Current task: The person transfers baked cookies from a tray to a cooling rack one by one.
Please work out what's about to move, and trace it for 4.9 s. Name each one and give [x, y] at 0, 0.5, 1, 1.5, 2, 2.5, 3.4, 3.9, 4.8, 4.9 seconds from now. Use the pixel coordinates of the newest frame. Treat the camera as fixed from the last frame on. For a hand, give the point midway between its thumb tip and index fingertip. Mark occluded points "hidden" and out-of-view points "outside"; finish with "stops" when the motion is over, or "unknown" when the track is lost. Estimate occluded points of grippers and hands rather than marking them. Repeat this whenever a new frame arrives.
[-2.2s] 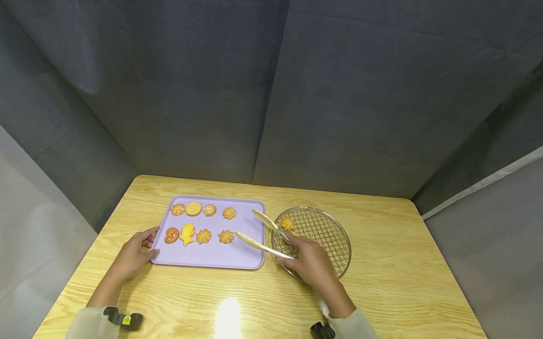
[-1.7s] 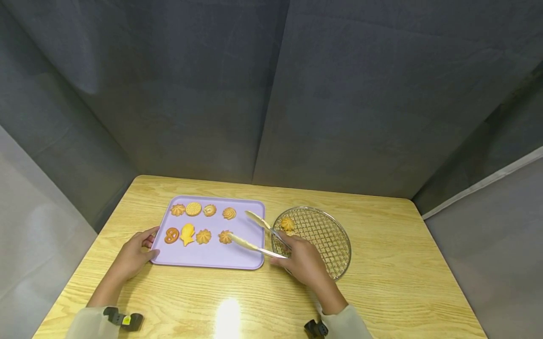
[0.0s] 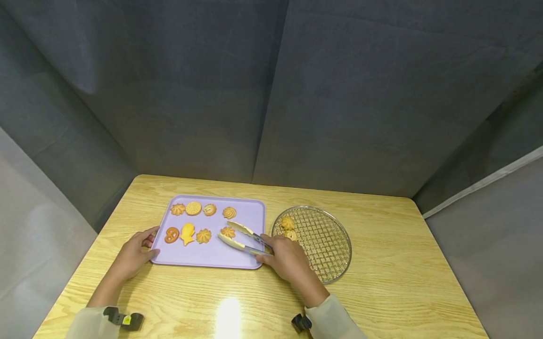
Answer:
metal tongs with cream tips: [248, 250] [249, 249] [253, 248] [262, 247] [275, 244] [290, 239] [312, 238] [318, 240] stops
flower-shaped cookie: [227, 233] [228, 232] [232, 230] [239, 227] [252, 222] [269, 216] [293, 214] [301, 216] [303, 221] [303, 221]
right hand: [267, 243] [268, 243] [271, 244] [278, 243] [291, 241] [306, 239] [328, 237] [335, 239] stops

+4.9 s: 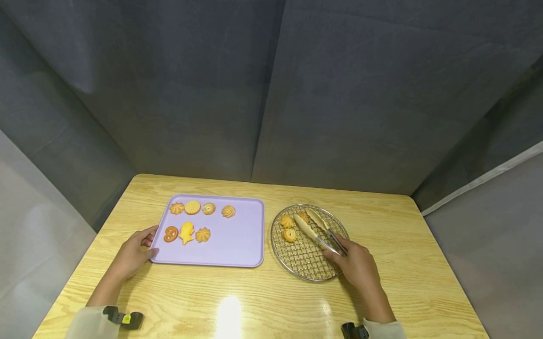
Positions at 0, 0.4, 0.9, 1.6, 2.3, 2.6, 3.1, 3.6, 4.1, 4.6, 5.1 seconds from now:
metal tongs with cream tips: [320, 241] [317, 239] [308, 236] [294, 235] [279, 233] [273, 233] [262, 232] [253, 232] [248, 229] stops
right hand: [336, 239] [334, 238] [324, 235] [309, 233] [296, 230] [289, 229] [279, 228] [272, 226] [268, 224] stops

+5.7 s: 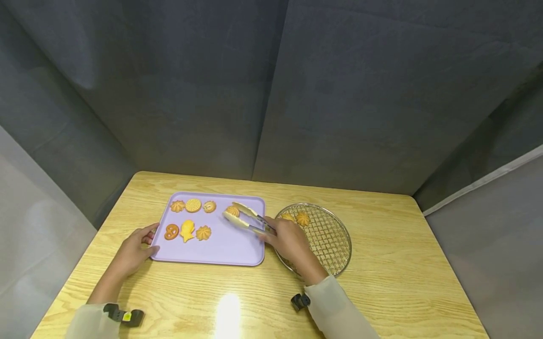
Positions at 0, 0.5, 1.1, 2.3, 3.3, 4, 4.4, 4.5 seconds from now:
metal tongs with cream tips: [252, 228] [261, 231] [271, 236] [302, 243] [324, 256] [318, 255] [304, 252] [302, 252]
round swirl cookie: [232, 211] [239, 213] [249, 214] [284, 218] [304, 228] stops
right hand: [269, 224] [277, 228] [287, 232] [319, 243] [341, 254] [336, 252] [322, 248] [317, 247]

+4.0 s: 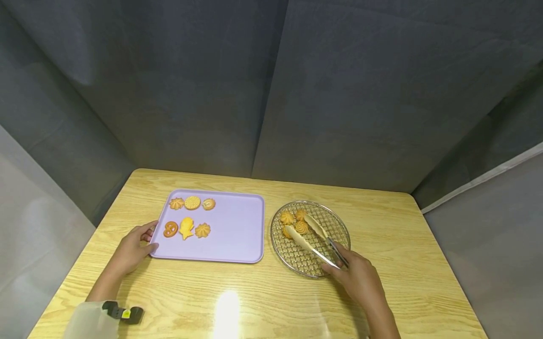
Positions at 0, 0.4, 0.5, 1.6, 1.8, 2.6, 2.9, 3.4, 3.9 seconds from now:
metal tongs with cream tips: [317, 252] [303, 250] [301, 249] [263, 236] [257, 234] [238, 229] [232, 225] [227, 217] [229, 220]
right hand: [335, 250] [321, 246] [317, 245] [281, 230] [277, 227] [258, 222] [252, 218] [246, 213] [248, 215]

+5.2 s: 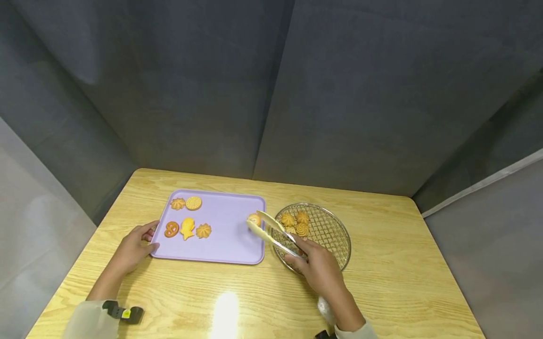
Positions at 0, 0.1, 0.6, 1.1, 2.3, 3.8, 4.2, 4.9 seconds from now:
metal tongs with cream tips: [277, 244] [285, 247] [303, 253] [318, 266] [319, 275] [275, 262] [266, 258] [248, 251]
round cookie with dark center dot: [255, 219] [263, 222] [281, 228] [295, 241] [294, 250] stops
right hand: [297, 243] [304, 246] [322, 254] [337, 266] [336, 270] [299, 254] [289, 249] [270, 240]

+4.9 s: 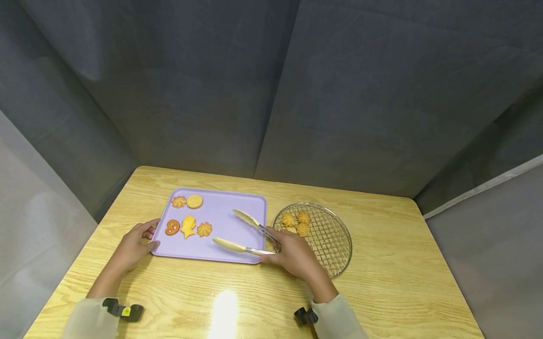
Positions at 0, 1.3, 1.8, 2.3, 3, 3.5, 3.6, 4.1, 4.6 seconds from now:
metal tongs with cream tips: [249, 250] [231, 239] [232, 240] [240, 241] [260, 249] [277, 255] [281, 257] [307, 261] [324, 269]
flower-shaped cookie: [204, 229] [206, 224] [207, 224] [213, 224] [231, 227] [249, 231] [253, 231] [280, 232] [301, 240]
right hand: [271, 240] [250, 232] [252, 234] [260, 235] [278, 244] [296, 253] [301, 254] [325, 261] [344, 270]

